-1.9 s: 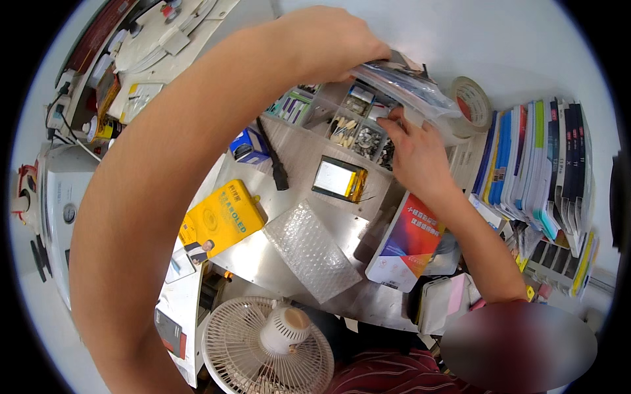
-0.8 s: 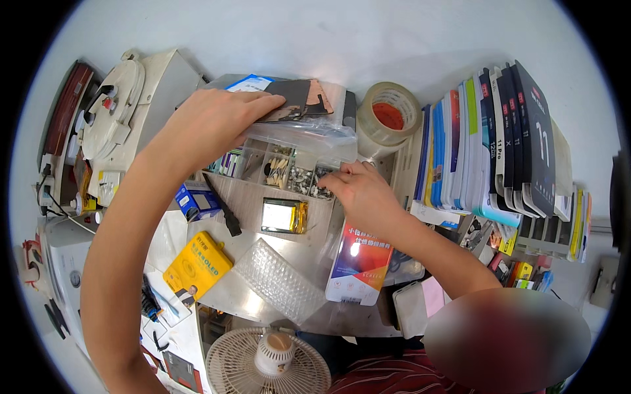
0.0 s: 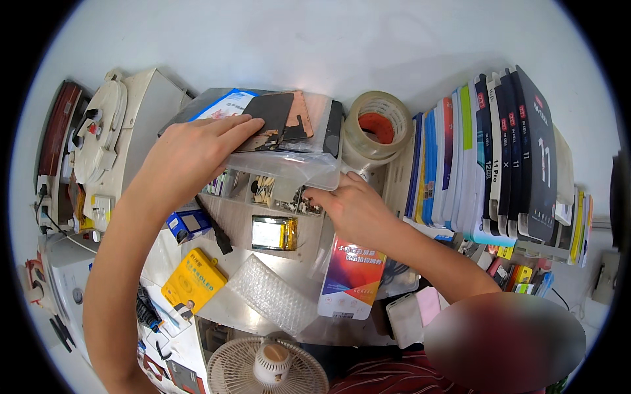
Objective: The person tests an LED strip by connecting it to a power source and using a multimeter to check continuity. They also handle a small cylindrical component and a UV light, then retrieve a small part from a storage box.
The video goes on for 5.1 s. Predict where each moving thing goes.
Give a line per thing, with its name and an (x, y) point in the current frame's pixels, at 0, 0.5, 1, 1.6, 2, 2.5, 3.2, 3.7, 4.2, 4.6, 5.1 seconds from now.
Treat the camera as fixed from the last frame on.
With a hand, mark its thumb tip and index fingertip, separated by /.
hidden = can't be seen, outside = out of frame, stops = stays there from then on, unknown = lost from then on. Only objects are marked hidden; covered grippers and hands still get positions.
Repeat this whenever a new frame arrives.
clear plastic compartment storage box: (264, 182) (265, 181) (265, 183) (261, 186) (262, 186) (265, 194) (269, 204) (273, 189) stops
stack of phone screens and plastic packets: (268, 120) (268, 119) (269, 121) (264, 124) (265, 123) (265, 130) (263, 145) (256, 152) stops
left hand: (217, 161)/(254, 120) (214, 166)/(256, 120) (214, 165)/(256, 119) (218, 167)/(254, 121) (218, 167)/(256, 120) (219, 176)/(255, 131) (240, 211)/(254, 162) (213, 210)/(219, 194) outside outside outside
right hand: (332, 211)/(313, 197) (333, 203)/(315, 186) (319, 203)/(318, 194) (314, 200)/(318, 195) (316, 202)/(317, 195) (340, 216)/(339, 212) (367, 257)/(368, 248) (360, 374)/(360, 369) outside outside outside

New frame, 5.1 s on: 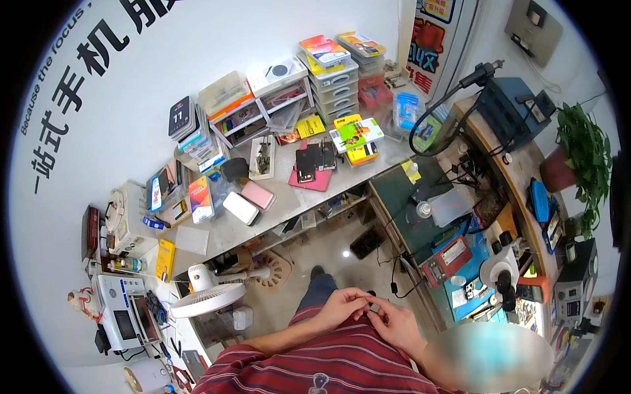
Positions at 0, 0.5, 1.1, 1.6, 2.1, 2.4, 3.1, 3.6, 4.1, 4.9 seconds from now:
small flat dark part: (374, 307) (367, 256) (358, 231) (367, 250) (364, 274) (387, 288) hidden hidden (344, 347) hidden
left hand: (365, 297)/(372, 296) (366, 246)/(372, 246) (359, 223)/(366, 224) (366, 246)/(371, 247) (362, 272)/(362, 273) (375, 295)/(378, 292) (337, 329)/(332, 320) (321, 332)/(313, 327) (349, 338)/(342, 321) (386, 320)/(386, 314)
right hand: (369, 316)/(369, 298) (363, 265)/(369, 246) (353, 236)/(361, 222) (358, 250)/(369, 241) (361, 273)/(372, 265) (389, 307)/(395, 297) (381, 361)/(384, 358) (370, 366)/(382, 363) (379, 373)/(398, 370) (409, 355)/(426, 353)

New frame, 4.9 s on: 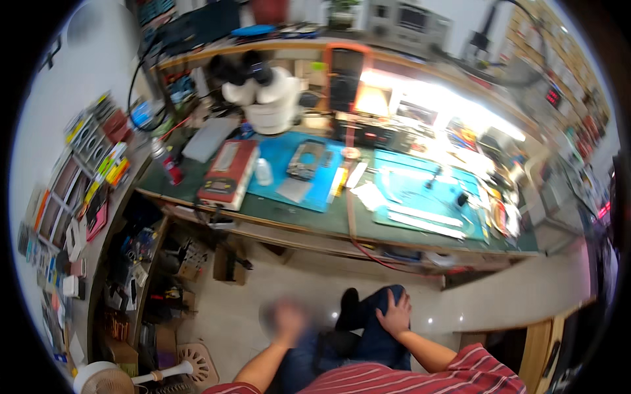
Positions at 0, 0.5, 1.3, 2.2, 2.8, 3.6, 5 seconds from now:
left hand: (304, 308)/(297, 303) (329, 314)/(322, 298) (387, 308)/(392, 292) outside outside (513, 387)/(529, 388) (416, 183)/(415, 173)
right hand: (376, 311)/(390, 290) (403, 320)/(416, 304) (430, 296)/(435, 288) (431, 310)/(434, 306) (487, 286)/(490, 282) (509, 235)/(511, 229) (452, 209)/(458, 188)

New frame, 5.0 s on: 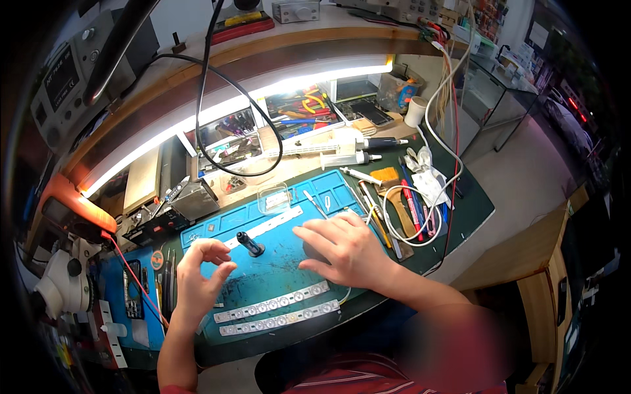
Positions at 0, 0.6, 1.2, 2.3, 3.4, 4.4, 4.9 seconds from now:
black UV lamp with white cable: (317, 248) (324, 241) (314, 245) (315, 246) (394, 150) (374, 157) (374, 157)
small black cap: (300, 230) (300, 230) (300, 230) (300, 230) (300, 230) (296, 226) (260, 234)
white LED strip with lenses: (272, 303) (282, 302) (285, 293) stops
left hand: (232, 265)/(222, 253) (280, 324)/(279, 299) (274, 308)/(278, 297) (264, 306)/(270, 293) (259, 290)/(261, 279) (256, 251)/(243, 223) (266, 249)/(260, 228)
right hand: (306, 265)/(299, 233) (313, 256)/(321, 222) (313, 260)/(313, 232) (316, 260)/(314, 234) (384, 158)/(399, 140) (301, 227)/(297, 221) (272, 236)/(265, 227)

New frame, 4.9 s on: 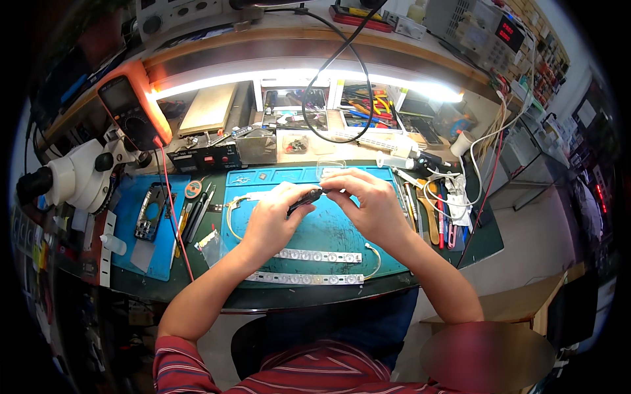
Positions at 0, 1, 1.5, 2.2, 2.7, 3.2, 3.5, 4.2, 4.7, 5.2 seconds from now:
small black cylindrical tube: (306, 199) (315, 203) (321, 210) hidden hidden hidden hidden hidden hidden hidden
left hand: (312, 209)/(314, 189) (310, 214)/(318, 194) (315, 224)/(323, 200) (312, 225)/(305, 185) (307, 228)/(298, 186) (308, 233)/(302, 189) (307, 230)/(299, 190) (315, 251)/(323, 235) (334, 372)/(338, 366) (272, 319)/(264, 309)
right hand: (330, 196)/(327, 186) (325, 210)/(335, 202) (332, 212)/(333, 209) (452, 98)/(456, 99) (449, 76)/(457, 74) (445, 76)/(453, 74) (441, 75)/(451, 72) (446, 88)/(456, 81) (405, 232)/(404, 209) (329, 347)/(328, 333)

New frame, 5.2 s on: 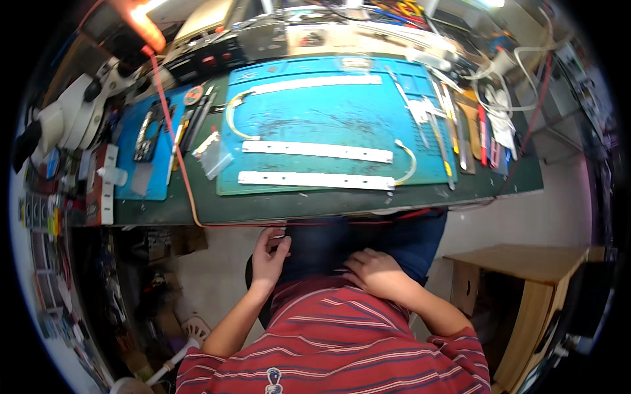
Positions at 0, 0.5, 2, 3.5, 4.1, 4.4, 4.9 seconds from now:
black multimeter probe: hidden hidden (322, 105) (321, 135) (317, 138) (313, 138) (307, 138)
red multimeter probe: (416, 214) (416, 214) (487, 235) (425, 142) (424, 142) (421, 144) (417, 144)
left hand: (286, 239)/(278, 228) (361, 254)/(367, 235) (351, 110)/(363, 99) (345, 154)/(354, 147) (345, 158)/(350, 150) (340, 158)/(346, 151) (335, 157)/(344, 147)
right hand: (348, 274)/(347, 257) (397, 226)/(403, 213) (461, 227)/(457, 205) (375, 157)/(382, 156) (378, 159)/(380, 154) (376, 157)/(378, 152) (370, 155)/(376, 152)

